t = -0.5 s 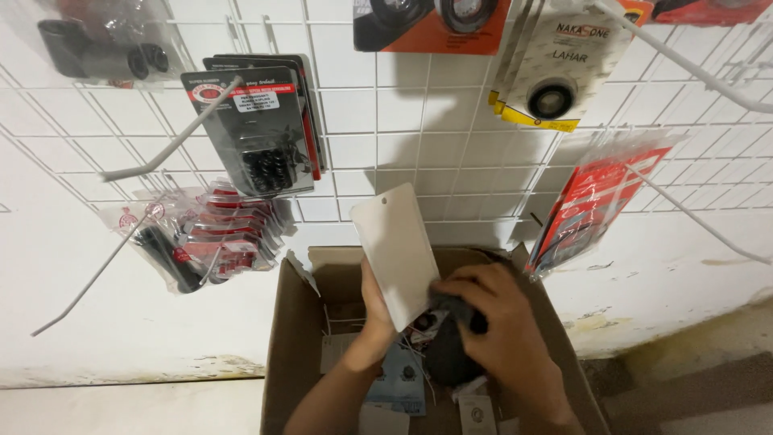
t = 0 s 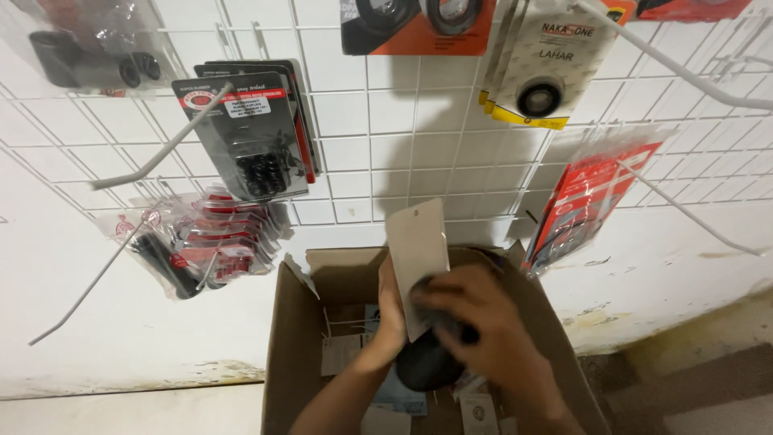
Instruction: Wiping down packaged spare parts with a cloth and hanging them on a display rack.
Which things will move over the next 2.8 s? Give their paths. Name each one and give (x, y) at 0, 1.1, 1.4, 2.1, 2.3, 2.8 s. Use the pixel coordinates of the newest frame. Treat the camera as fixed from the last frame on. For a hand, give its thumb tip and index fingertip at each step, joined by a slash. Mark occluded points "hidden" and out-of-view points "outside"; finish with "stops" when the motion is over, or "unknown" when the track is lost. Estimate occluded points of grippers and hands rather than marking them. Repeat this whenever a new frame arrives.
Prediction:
white-backed spare part package: (419, 266) (460, 313) (458, 315) (429, 270) (435, 279) (435, 280)
dark grey cloth: (432, 344) (493, 287) (495, 291) (439, 314) (462, 289) (466, 291)
left hand: (404, 275)/(408, 247) (460, 284)/(478, 265) (465, 284)/(487, 277) (411, 260)/(439, 254) (420, 265)/(439, 250) (425, 272)/(438, 250)
right hand: (440, 333)/(420, 300) (478, 295)/(480, 261) (477, 299)/(480, 263) (429, 329)/(418, 302) (445, 305)/(437, 274) (453, 308)/(442, 280)

